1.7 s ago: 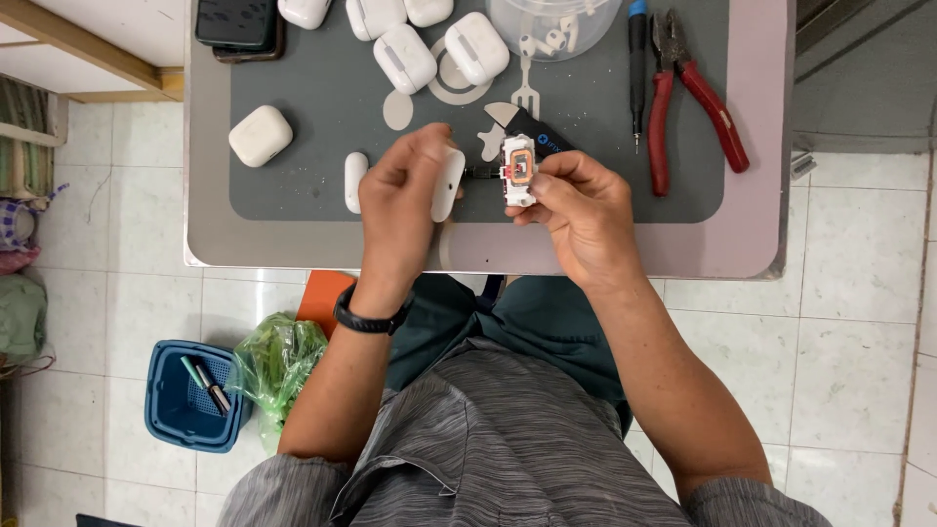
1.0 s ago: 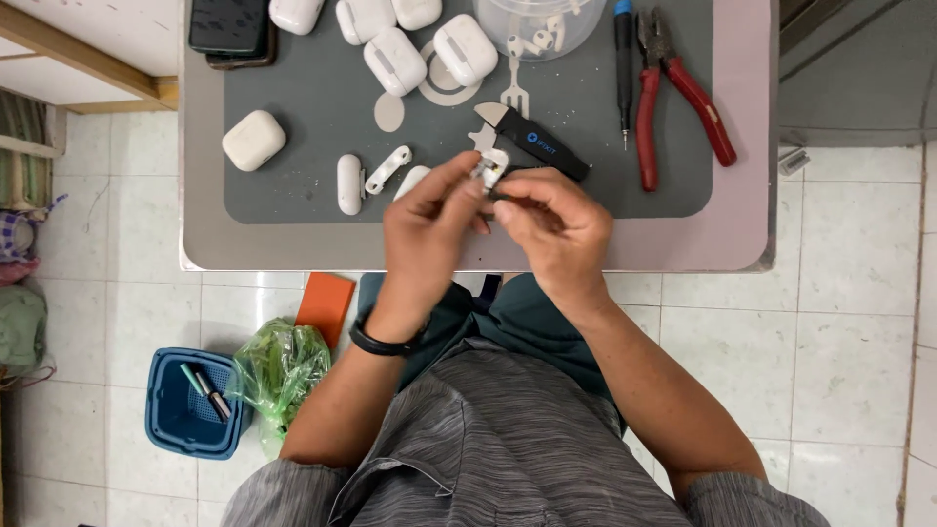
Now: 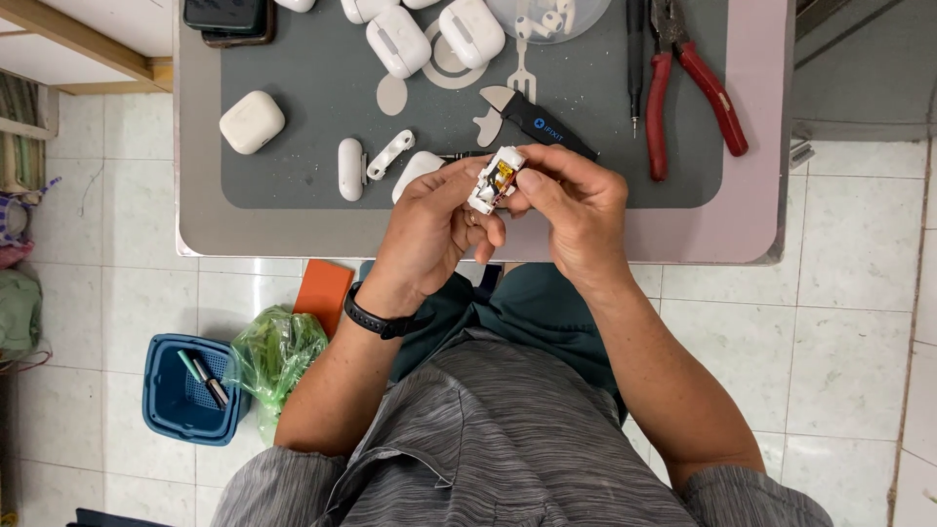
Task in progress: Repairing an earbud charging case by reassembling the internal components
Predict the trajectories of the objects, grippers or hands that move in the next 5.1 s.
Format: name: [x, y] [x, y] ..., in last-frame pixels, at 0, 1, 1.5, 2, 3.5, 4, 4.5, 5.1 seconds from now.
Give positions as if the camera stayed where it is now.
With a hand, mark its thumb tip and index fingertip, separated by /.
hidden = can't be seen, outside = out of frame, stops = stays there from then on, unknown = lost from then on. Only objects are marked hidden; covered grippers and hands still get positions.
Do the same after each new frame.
internal case assembly with copper coil: [496, 179] [500, 188] [501, 188] [499, 185] [505, 164] [513, 165] [512, 170] [506, 174]
left hand: [479, 171]/[507, 157] [492, 212]/[492, 159] [492, 212]/[495, 160] [492, 210]/[493, 157] [517, 197]/[485, 143] [513, 186]/[494, 152] [501, 173]/[500, 154] [496, 189]/[482, 146]
right hand: [521, 177]/[524, 150] [510, 204]/[524, 162] [517, 201]/[532, 165] [504, 200]/[518, 156] [512, 174]/[500, 165] [519, 176]/[507, 171] [527, 177]/[511, 173] [519, 174]/[503, 175]

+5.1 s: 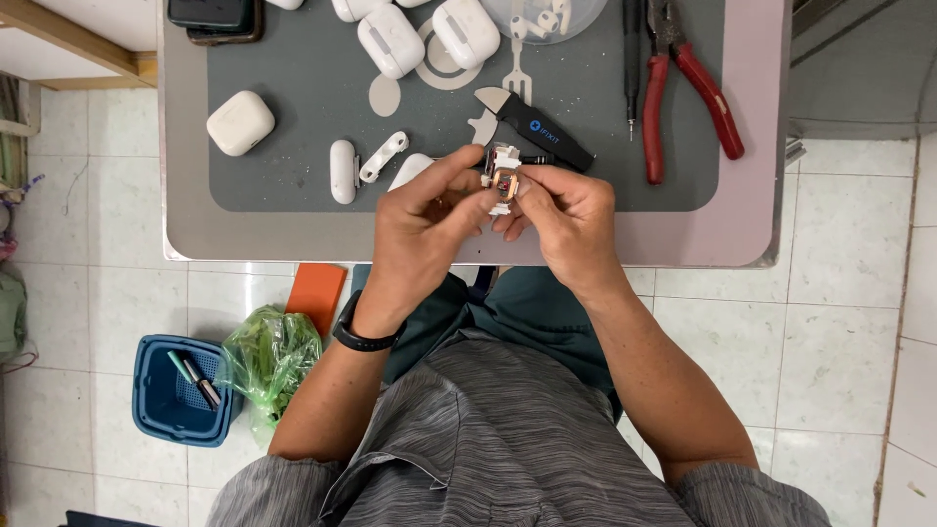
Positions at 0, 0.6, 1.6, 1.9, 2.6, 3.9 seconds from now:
internal case assembly with copper coil: [502, 179] [499, 182] [500, 180] [501, 182] [497, 195] [491, 207]
left hand: [492, 195]/[477, 151] [488, 199]/[478, 154] [492, 193]/[482, 154] [483, 184]/[490, 159] [482, 201]/[498, 190] [480, 215]/[496, 196]
right hand: [515, 179]/[499, 180] [514, 184]/[502, 165] [514, 178]/[504, 147] [520, 171]/[507, 146] [516, 177]/[495, 160] [503, 186]/[486, 167]

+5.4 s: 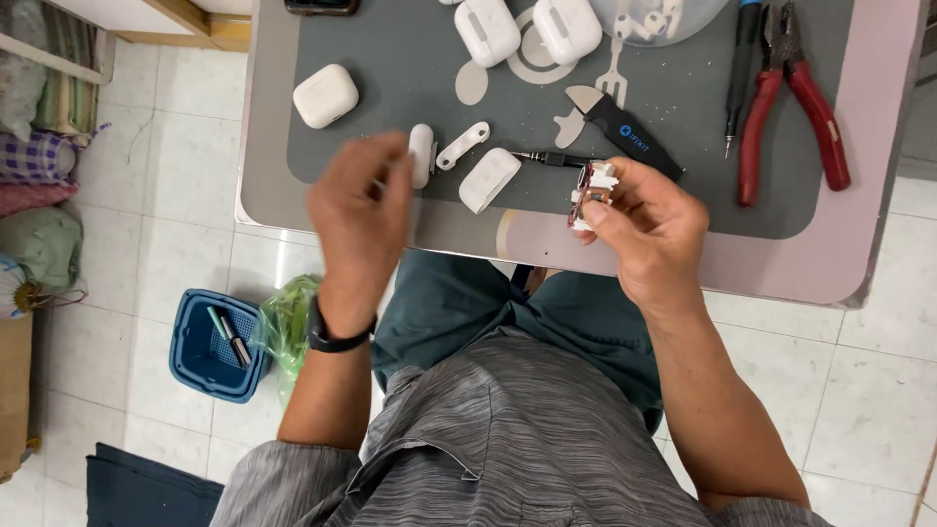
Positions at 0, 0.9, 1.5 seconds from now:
white open charging case shell: [489, 180] [518, 188] [525, 170]
internal case assembly with copper coil: [593, 198] [575, 194] [589, 187]
left hand: [406, 154]/[406, 142] [524, 210]/[508, 165] [502, 187]/[511, 138]
right hand: [584, 206]/[597, 167] [566, 204]/[577, 164] [582, 200]/[597, 149]

